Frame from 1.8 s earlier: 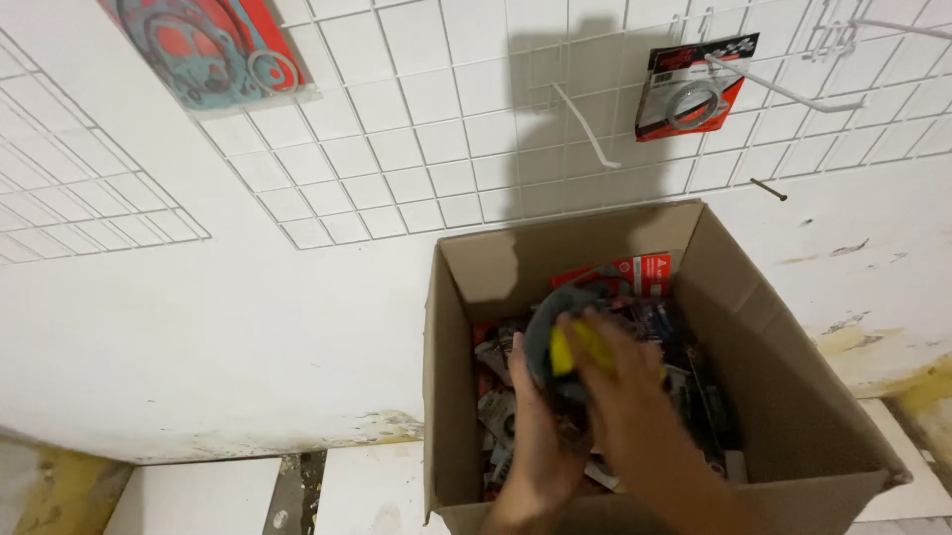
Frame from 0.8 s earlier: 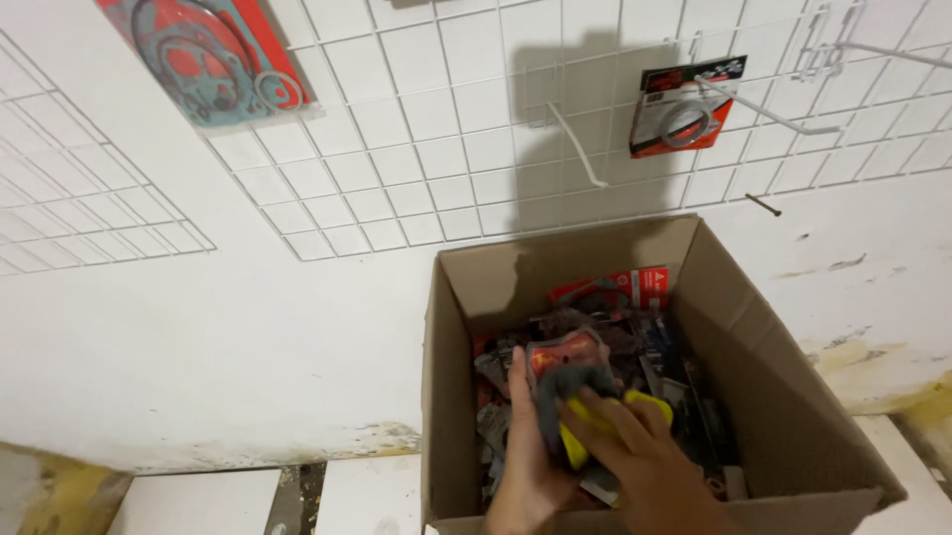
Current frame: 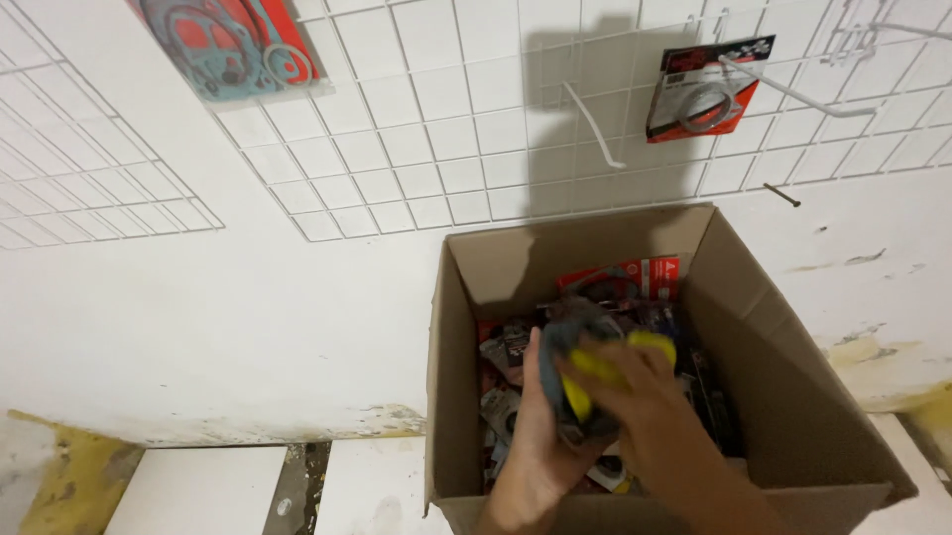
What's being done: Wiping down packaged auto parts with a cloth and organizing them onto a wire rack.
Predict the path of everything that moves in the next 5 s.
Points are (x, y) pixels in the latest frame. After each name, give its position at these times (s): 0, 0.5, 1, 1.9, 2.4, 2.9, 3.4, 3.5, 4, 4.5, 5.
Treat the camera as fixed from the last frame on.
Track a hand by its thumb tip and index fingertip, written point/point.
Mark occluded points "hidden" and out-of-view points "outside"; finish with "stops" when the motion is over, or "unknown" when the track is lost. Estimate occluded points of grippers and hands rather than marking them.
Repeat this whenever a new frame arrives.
yellow and gray cloth: (588, 372) (580, 399) (586, 423) (605, 412) (610, 408) (605, 344) (614, 314) (588, 338) (597, 350) (584, 383) (582, 390)
clear plastic parts package with red card: (583, 416) (571, 356) (570, 365) (562, 365) (555, 360) (571, 388) (582, 381) (582, 401) (585, 412) (594, 341) (578, 339)
left hand: (528, 337)/(600, 348) (521, 339)/(587, 340) (517, 339)/(583, 330) (509, 341)/(577, 319) (501, 337)/(576, 326) (529, 338)/(594, 329) (533, 337)/(597, 323) (533, 338)/(596, 326) (536, 341)/(599, 343) (529, 346)/(593, 351) (525, 342)/(578, 358)
right hand: (630, 419)/(556, 364) (627, 459)/(551, 404) (624, 477)/(560, 423) (640, 461)/(582, 402) (648, 463)/(592, 399) (632, 393)/(588, 322) (645, 387)/(605, 295) (632, 399)/(570, 321) (631, 412)/(582, 342) (615, 432)/(547, 378) (616, 444)/(547, 390)

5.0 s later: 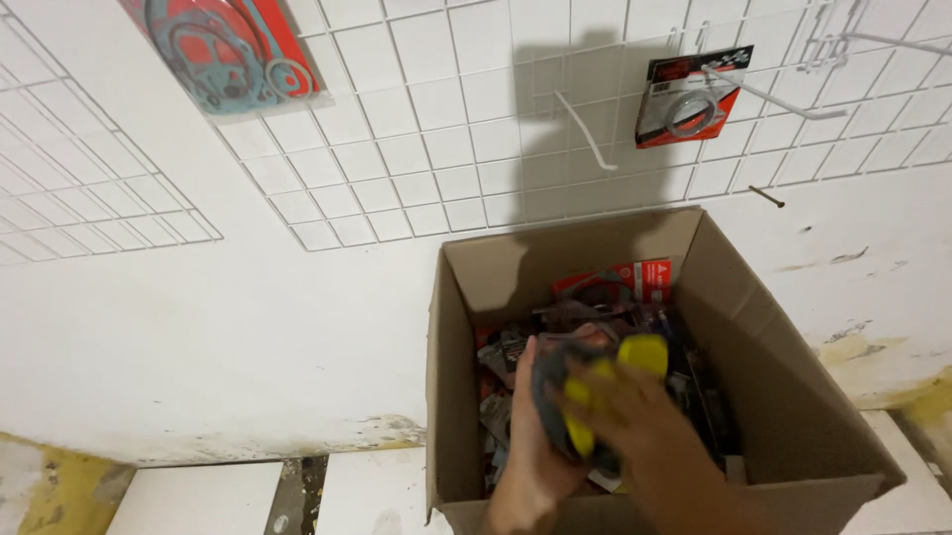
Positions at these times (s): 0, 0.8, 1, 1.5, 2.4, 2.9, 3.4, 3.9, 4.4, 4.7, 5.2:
yellow and gray cloth: (585, 391) (616, 333) (619, 417) (624, 424) (578, 360) (620, 373) (736, 339) (626, 355) (596, 388) (621, 354) (600, 373)
clear plastic parts package with red card: (580, 340) (582, 390) (565, 368) (565, 368) (583, 424) (582, 351) (601, 339) (611, 334) (621, 330) (623, 325) (628, 318)
left hand: (528, 344)/(580, 359) (531, 337)/(600, 322) (511, 344)/(577, 321) (510, 344)/(581, 323) (539, 362)/(584, 350) (588, 377)/(584, 309) (583, 369)/(574, 366) (611, 404)/(606, 347) (617, 398)/(618, 364) (613, 408)/(608, 347) (608, 402)/(610, 361)
right hand: (619, 445)/(551, 391) (659, 393)/(591, 330) (673, 484)/(591, 416) (671, 482)/(598, 418) (606, 420)/(554, 350) (590, 419)/(617, 348) (709, 358)/(743, 320) (651, 407)/(616, 350) (635, 438)/(570, 374) (657, 427)/(613, 343) (634, 422)/(571, 363)

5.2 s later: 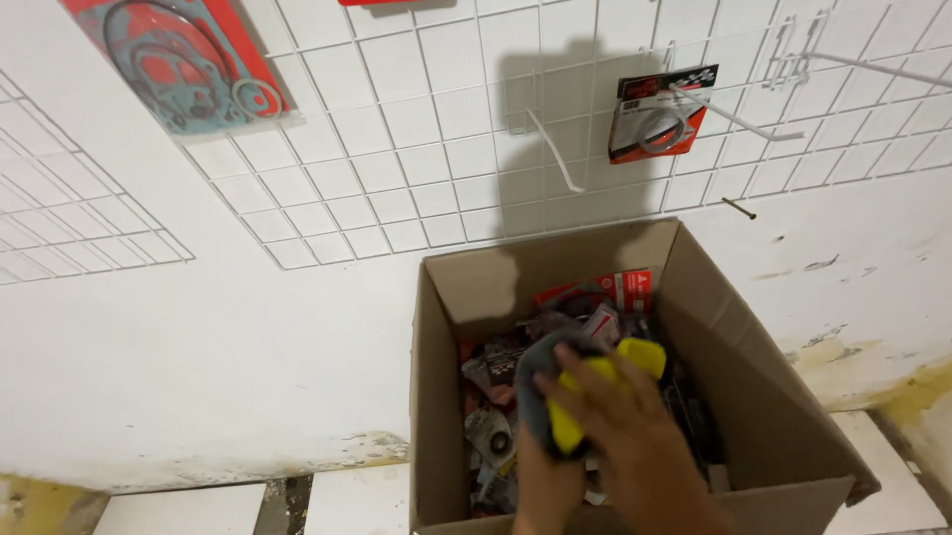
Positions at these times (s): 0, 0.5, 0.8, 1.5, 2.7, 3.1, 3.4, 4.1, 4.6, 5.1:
yellow and gray cloth: (570, 389) (610, 330) (621, 377) (619, 371) (582, 338) (601, 420) (623, 418) (588, 399) (603, 344) (614, 345)
clear plastic parts package with red card: (597, 333) (583, 379) (543, 357) (537, 356) (550, 380) (544, 358) (546, 358) (546, 347) (558, 372) (559, 364)
left hand: (580, 417)/(581, 376) (586, 412)/(583, 376) (542, 396)/(528, 367) (537, 392)/(526, 365) (549, 396)/(556, 379) (503, 379)/(522, 368) (508, 383)/(518, 380) (529, 388)/(540, 369) (554, 392)/(574, 377) (541, 394)/(553, 390)
right hand: (606, 437)/(540, 381) (653, 390)/(597, 317) (665, 453)/(610, 362) (645, 432)/(595, 362) (601, 380)/(549, 330) (614, 462)/(574, 425) (636, 457)/(592, 407) (600, 463)/(553, 403) (619, 392)/(586, 351) (666, 419)/(597, 332)

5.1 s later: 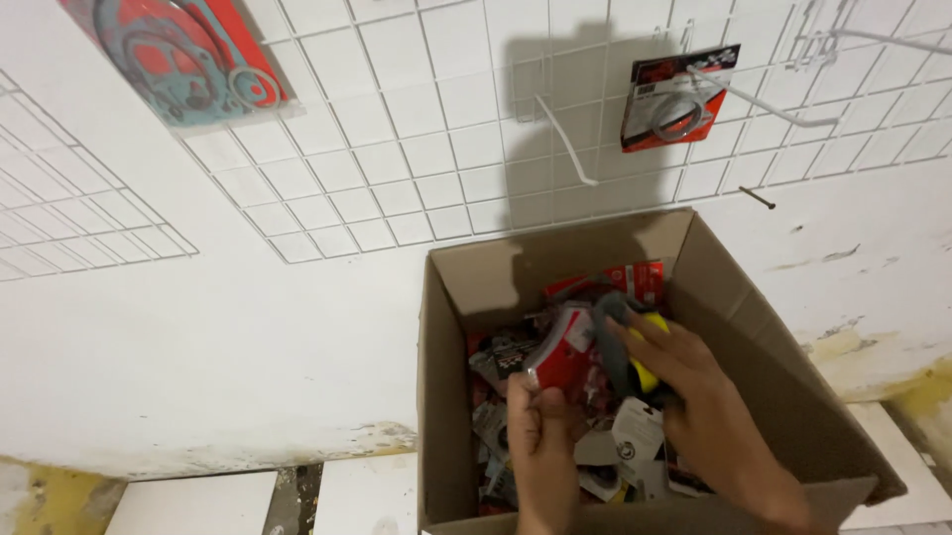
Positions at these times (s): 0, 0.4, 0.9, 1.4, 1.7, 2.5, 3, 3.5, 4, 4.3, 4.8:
yellow and gray cloth: (629, 340) (640, 333) (674, 373) (579, 408) (584, 377) (563, 414) (604, 407) (625, 379) (666, 354) (669, 342) (712, 320)
clear plastic parts package with red card: (573, 360) (589, 372) (591, 341) (562, 356) (549, 378) (547, 361) (551, 373) (561, 368) (567, 378) (587, 388) (587, 393)
left hand: (554, 390)/(566, 386) (553, 382)/(576, 379) (533, 374)/(538, 341) (513, 370)/(584, 359) (520, 370)/(575, 337) (487, 380)/(567, 387) (500, 369)/(567, 336) (512, 364)/(575, 332) (495, 364)/(566, 339) (519, 374)/(576, 333) (507, 369)/(584, 342)
right hand: (682, 417)/(612, 328) (687, 398)/(622, 305) (665, 400)/(668, 340) (591, 483)/(562, 407) (600, 407)/(575, 354) (595, 465)/(540, 407) (631, 457)/(590, 405) (679, 441)/(613, 371) (680, 379)/(680, 312) (693, 351)/(652, 344) (705, 357)/(686, 357)

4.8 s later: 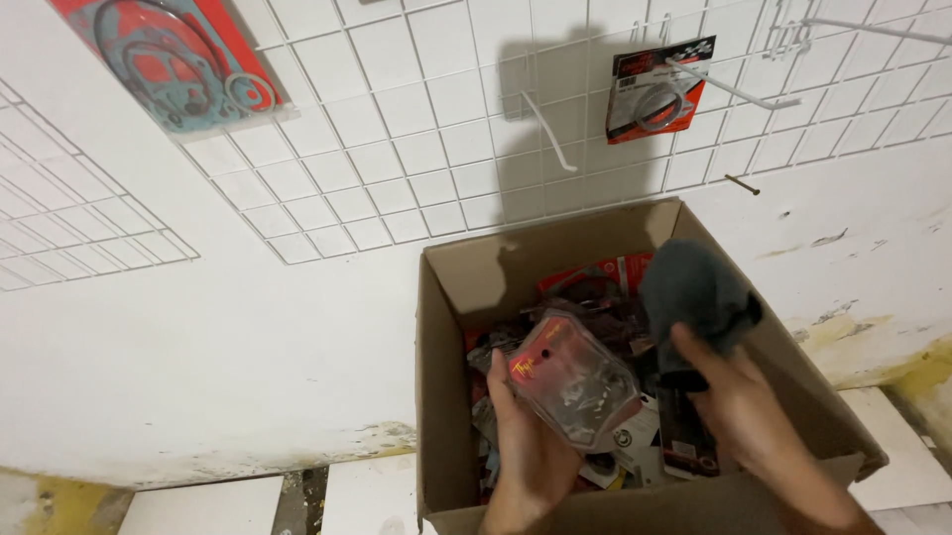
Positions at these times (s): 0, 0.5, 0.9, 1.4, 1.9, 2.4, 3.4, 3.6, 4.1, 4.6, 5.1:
yellow and gray cloth: (695, 306) (586, 363) (580, 332) (538, 384) (610, 387) (619, 371) (592, 415) (559, 386) (578, 416) (666, 352) (594, 352)
clear plastic parts package with red card: (573, 380) (546, 370) (558, 391) (571, 336) (532, 366) (546, 364) (562, 358) (567, 329) (548, 354) (578, 349) (564, 309)
left hand: (493, 359)/(569, 331) (499, 355)/(558, 316) (509, 354)/(573, 324) (499, 363)/(551, 353) (481, 368)/(543, 331) (497, 368)/(550, 337) (515, 359)/(581, 349) (505, 358)/(568, 321) (501, 361)/(568, 365) (558, 372)/(559, 342) (578, 391)/(565, 339)
right hand: (688, 342)/(672, 344) (632, 408)/(584, 328) (621, 373)/(565, 303) (567, 422)/(520, 360) (653, 446)/(596, 362) (664, 430)/(617, 348) (642, 467)/(566, 407) (599, 435)/(530, 380) (601, 483)/(561, 402) (635, 388)/(631, 364) (628, 395)/(572, 350)

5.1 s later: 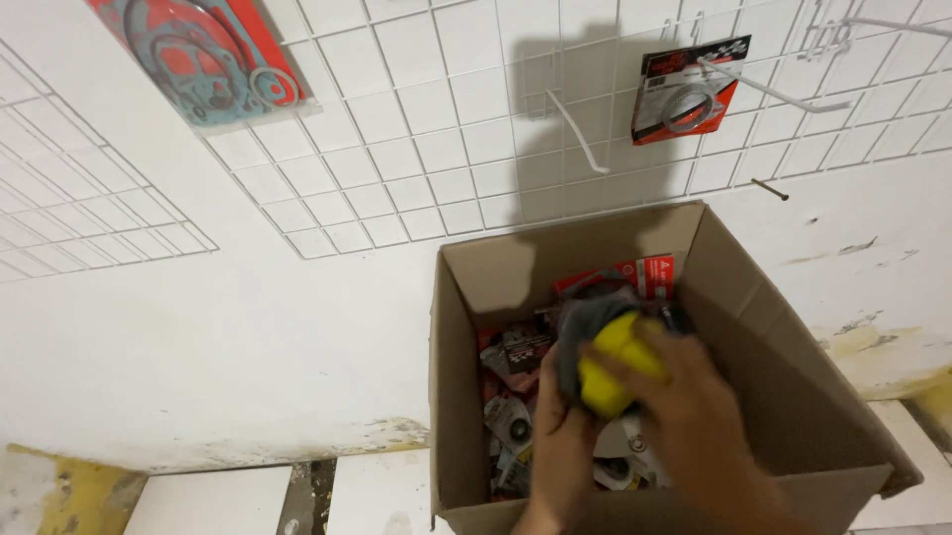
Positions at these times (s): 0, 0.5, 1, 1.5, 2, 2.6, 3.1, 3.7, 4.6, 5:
yellow and gray cloth: (613, 354) (621, 318) (627, 314) (647, 353) (642, 372) (626, 406) (593, 387) (655, 360) (607, 355) (618, 301)
clear plastic parts package with red card: (583, 309) (587, 368) (598, 372) (580, 346) (565, 340) (547, 336) (561, 328) (557, 344) (558, 340) (589, 363)
left hand: (595, 393)/(583, 340) (582, 376)/(578, 337) (594, 388)/(590, 345) (563, 381)/(546, 339) (546, 371)/(549, 345) (519, 372)/(523, 344) (538, 368)/(545, 330) (529, 359)/(537, 332) (558, 365)/(560, 323) (562, 368)/(571, 333)
right hand: (647, 398)/(591, 351) (664, 383)/(603, 308) (661, 378)/(621, 301) (686, 430)/(653, 350) (669, 437)/(625, 368) (681, 486)/(611, 403) (613, 424)/(574, 392) (676, 424)/(637, 362) (654, 413)/(592, 356) (652, 364)/(599, 293)

